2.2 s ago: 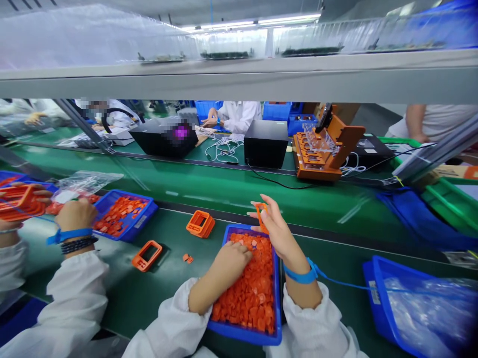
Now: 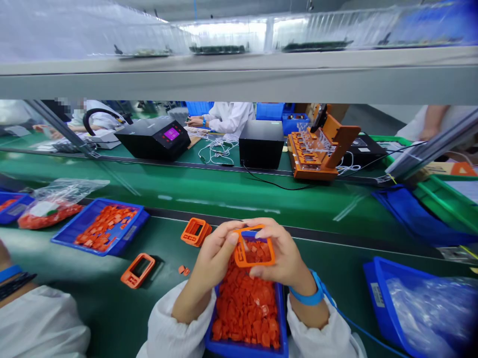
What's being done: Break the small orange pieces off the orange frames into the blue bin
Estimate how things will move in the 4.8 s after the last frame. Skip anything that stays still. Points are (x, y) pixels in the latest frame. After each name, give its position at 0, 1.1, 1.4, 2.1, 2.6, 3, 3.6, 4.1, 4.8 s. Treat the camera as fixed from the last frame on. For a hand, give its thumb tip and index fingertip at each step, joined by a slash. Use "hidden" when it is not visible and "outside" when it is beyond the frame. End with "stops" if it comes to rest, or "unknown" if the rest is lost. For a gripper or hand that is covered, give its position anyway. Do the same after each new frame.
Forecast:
single orange plastic frame: (254, 247) (180, 247) (167, 253) (147, 262) (135, 268) (140, 264) (138, 266) (140, 263) (137, 270)
left hand: (238, 238)/(246, 225) (182, 254)/(170, 238) unknown
right hand: (249, 272)/(254, 239) outside unknown

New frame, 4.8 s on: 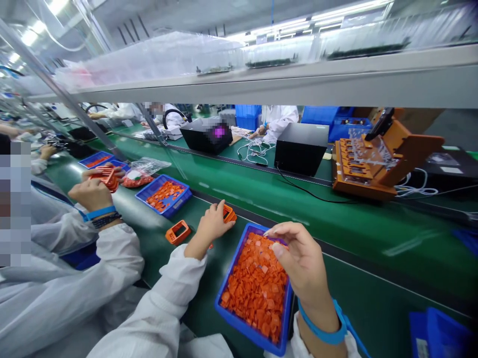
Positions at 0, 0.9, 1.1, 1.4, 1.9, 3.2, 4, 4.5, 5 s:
stack of orange plastic frames: (227, 213) (270, 233) (272, 233) (266, 247) (306, 218) (278, 222) (290, 217) (295, 219) (300, 220)
left hand: (231, 221)/(222, 201) (275, 257)/(275, 213) (276, 260)/(271, 209) (271, 257)/(282, 233) (274, 278)/(279, 233) (257, 288)/(265, 282) (263, 254)/(271, 255) (267, 253)/(275, 253) (276, 259)/(277, 251)
right hand: (274, 240)/(273, 233) (262, 246)/(265, 210) (263, 242)/(263, 214) (264, 242)/(251, 219) (295, 215)/(307, 204) (273, 221)/(272, 212) (286, 212)/(288, 207) (293, 213)/(293, 206) (300, 221)/(296, 204)

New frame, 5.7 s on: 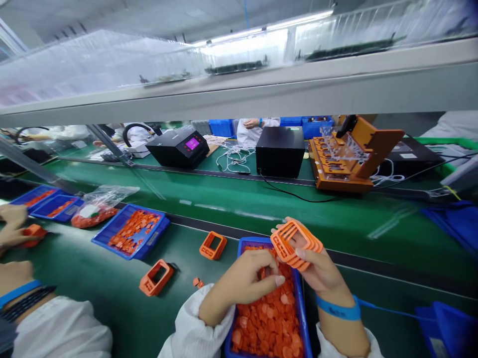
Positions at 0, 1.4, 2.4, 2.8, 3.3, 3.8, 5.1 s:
stack of orange plastic frames: (296, 245) (294, 244) (290, 249) (285, 251) (279, 253) (283, 254) (282, 264)
left hand: (284, 279)/(275, 279) (285, 281)/(277, 278) (233, 248)/(244, 254) (240, 246)/(248, 245) (245, 246)/(241, 236) (261, 249)/(259, 255) (265, 253)/(267, 267)
right hand: (295, 248)/(289, 218) (308, 247)/(287, 215) (305, 258)/(287, 221) (302, 256)/(282, 223) (294, 248)/(272, 224) (287, 272)/(281, 234) (280, 292)/(282, 247)

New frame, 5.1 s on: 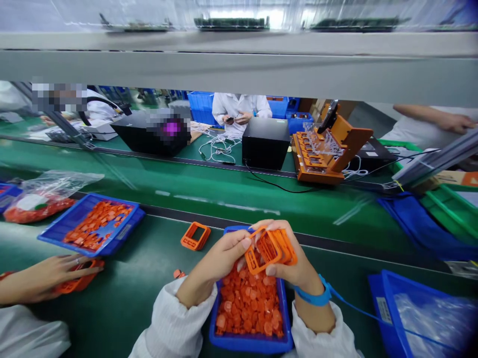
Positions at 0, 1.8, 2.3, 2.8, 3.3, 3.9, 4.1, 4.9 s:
stack of orange plastic frames: (269, 250) (299, 257) (313, 262) (307, 261) (292, 257) (263, 256) (258, 256) (259, 255)
left hand: (252, 241)/(253, 254) (251, 275)/(262, 265) unknown
right hand: (267, 276)/(269, 234) (298, 294)/(316, 244) (313, 302)/(341, 259) (307, 300)/(329, 253) (289, 287)/(312, 247) (254, 289)/(279, 249) (248, 286)/(272, 249) (249, 282)/(275, 248)

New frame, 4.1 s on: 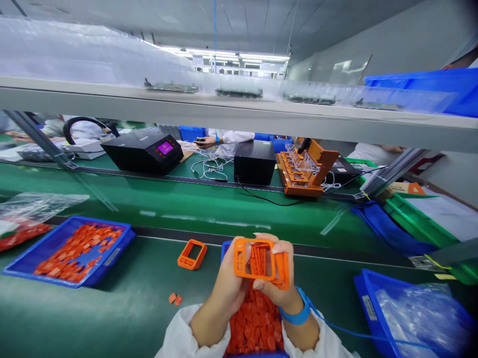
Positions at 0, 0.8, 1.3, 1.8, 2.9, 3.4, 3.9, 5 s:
stack of orange plastic frames: (260, 261) (260, 260) (277, 251) (271, 250) (267, 250) (280, 252) (287, 252) (267, 256)
left hand: (250, 245)/(250, 249) (250, 245)/(255, 243) (268, 278)/(254, 240) (259, 277)/(246, 235) (257, 276)/(244, 232) (265, 288)/(266, 252) unknown
right hand: (254, 287)/(271, 253) (255, 283)/(273, 252) (285, 267)/(296, 240) (282, 272)/(291, 238) (275, 271)/(281, 239) (287, 275)/(299, 245) (294, 272)/(304, 244) (271, 283)/(285, 247)

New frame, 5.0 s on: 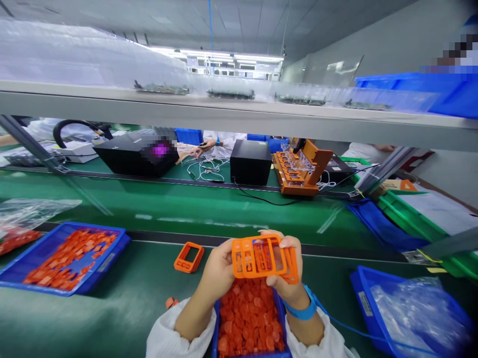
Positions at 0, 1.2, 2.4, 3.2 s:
stack of orange plastic frames: (264, 258) (248, 261) (268, 245) (263, 248)
left hand: (256, 264)/(252, 250) (248, 248)/(252, 247) (245, 264)/(234, 229) (245, 270)/(235, 229)
right hand: (267, 284)/(280, 248) (250, 288)/(261, 254) (284, 262)/(294, 236) (274, 268)/(284, 239)

